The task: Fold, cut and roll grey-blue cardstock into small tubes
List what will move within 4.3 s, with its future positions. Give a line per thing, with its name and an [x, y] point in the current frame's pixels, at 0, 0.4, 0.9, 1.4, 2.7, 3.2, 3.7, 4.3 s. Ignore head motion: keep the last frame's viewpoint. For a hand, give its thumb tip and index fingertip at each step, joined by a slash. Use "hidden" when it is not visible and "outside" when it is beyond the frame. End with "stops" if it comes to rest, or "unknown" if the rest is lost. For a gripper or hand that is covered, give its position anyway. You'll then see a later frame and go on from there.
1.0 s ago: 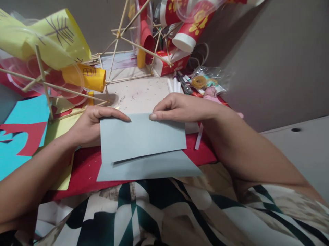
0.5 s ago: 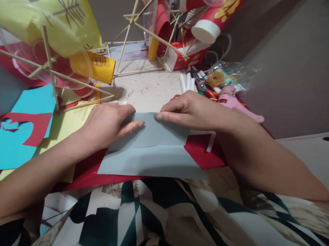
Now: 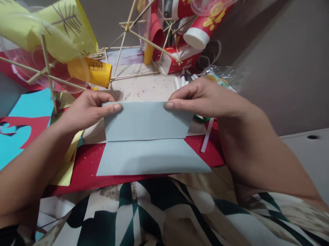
grey-blue cardstock sheet: [148, 139] [151, 110] [139, 79] [126, 88] [138, 99] [136, 121] [135, 96] [143, 89]
left hand: [125, 108]/[116, 116] [108, 93]/[110, 93] [111, 99]/[115, 94] unknown
right hand: [160, 110]/[174, 116] [177, 82]/[179, 92] [168, 75]/[170, 86] [153, 115]/[155, 119] [151, 102]/[144, 86] [196, 69]/[166, 80] [187, 63]/[180, 74] [180, 62]/[177, 74]

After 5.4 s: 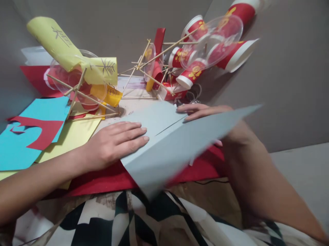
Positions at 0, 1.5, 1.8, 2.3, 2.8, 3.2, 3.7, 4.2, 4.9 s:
grey-blue cardstock sheet: [164, 142] [143, 146] [144, 149] [140, 153] [144, 150] [144, 153] [141, 149] [137, 150] [137, 150]
right hand: [187, 124]/[185, 118] [151, 128]/[146, 111] [149, 127]/[145, 122] [149, 128]/[149, 129] [152, 124]/[144, 127] [153, 127]/[145, 130] [163, 123]/[154, 118] [145, 144]/[130, 128] [124, 128]/[135, 133]

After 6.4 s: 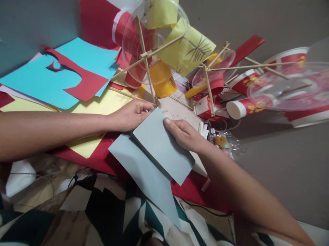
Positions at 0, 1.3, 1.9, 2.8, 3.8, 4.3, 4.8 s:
grey-blue cardstock sheet: [153, 157] [157, 162] [157, 164] [155, 161] [155, 155] [151, 156] [154, 161]
left hand: [169, 119]/[158, 122] [170, 117]/[147, 125] [168, 113]/[151, 125] [162, 116]/[148, 125] [163, 106]/[145, 115] [162, 107]/[144, 116] [157, 111]/[152, 124]
right hand: [166, 120]/[167, 139] [161, 127]/[173, 136] [161, 125]/[181, 135] [157, 125]/[179, 133] [172, 125]/[174, 139] [167, 127]/[169, 139] [157, 121]/[163, 134]

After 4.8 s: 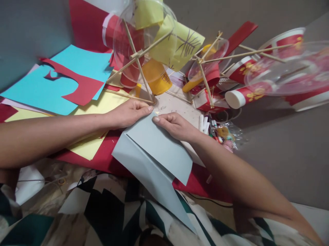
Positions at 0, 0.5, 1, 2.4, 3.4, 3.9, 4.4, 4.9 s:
grey-blue cardstock sheet: [154, 157] [161, 148] [159, 151] [166, 154] [164, 146] [161, 149] [165, 140] [176, 136]
left hand: [153, 108]/[150, 121] [159, 106]/[154, 122] [159, 127]/[158, 123] [160, 122]/[158, 116] [161, 115]/[157, 108] [161, 120]/[157, 113] [161, 113]/[157, 105] [168, 109]/[160, 102]
right hand: [153, 118]/[162, 130] [159, 114]/[165, 128] [173, 113]/[171, 129] [193, 138]/[198, 145] [212, 140]/[201, 149] [189, 135]/[193, 143] [211, 129]/[205, 138] [245, 123]/[220, 134]

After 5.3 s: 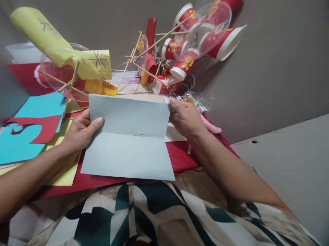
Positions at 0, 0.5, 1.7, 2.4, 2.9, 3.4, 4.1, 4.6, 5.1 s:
grey-blue cardstock sheet: [129, 135] [131, 136] [131, 152] [130, 156] [129, 157] [128, 138] [129, 142] [129, 140] [127, 120]
left hand: [107, 119]/[106, 115] [107, 119]/[107, 114] [117, 132]/[121, 124] [118, 134]/[123, 127] [118, 135]/[124, 129] [108, 121]/[110, 115] [112, 125]/[115, 119] [109, 121]/[111, 116] [98, 111]/[99, 106]
right hand: [168, 100]/[165, 113] [154, 105]/[156, 107] [136, 121]/[146, 126] [119, 119]/[127, 122] [109, 116]/[124, 117] [143, 113]/[154, 119] [139, 117]/[147, 120] [138, 95]/[138, 99] [160, 128]/[160, 104]

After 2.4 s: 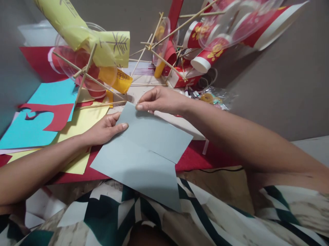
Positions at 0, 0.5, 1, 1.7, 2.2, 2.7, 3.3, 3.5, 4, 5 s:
grey-blue cardstock sheet: [143, 150] [143, 152] [142, 131] [143, 136] [143, 133] [143, 112] [151, 99] [152, 99] [155, 99] [154, 110]
left hand: [133, 127]/[137, 119] [133, 128]/[138, 122] [123, 111]/[124, 106] [127, 116]/[129, 110] [124, 111]/[125, 107] [113, 99]/[113, 94] [115, 99]/[127, 103] [107, 96]/[129, 104] [125, 117]/[125, 111] [108, 93]/[127, 106]
right hand: [134, 110]/[142, 114] [124, 106]/[140, 108] [163, 105]/[172, 113] [157, 109]/[164, 113] [159, 84]/[157, 89] [179, 123]/[183, 96] [179, 106]/[180, 114] [178, 105]/[180, 112] [182, 106]/[190, 89] [186, 108]/[194, 81]

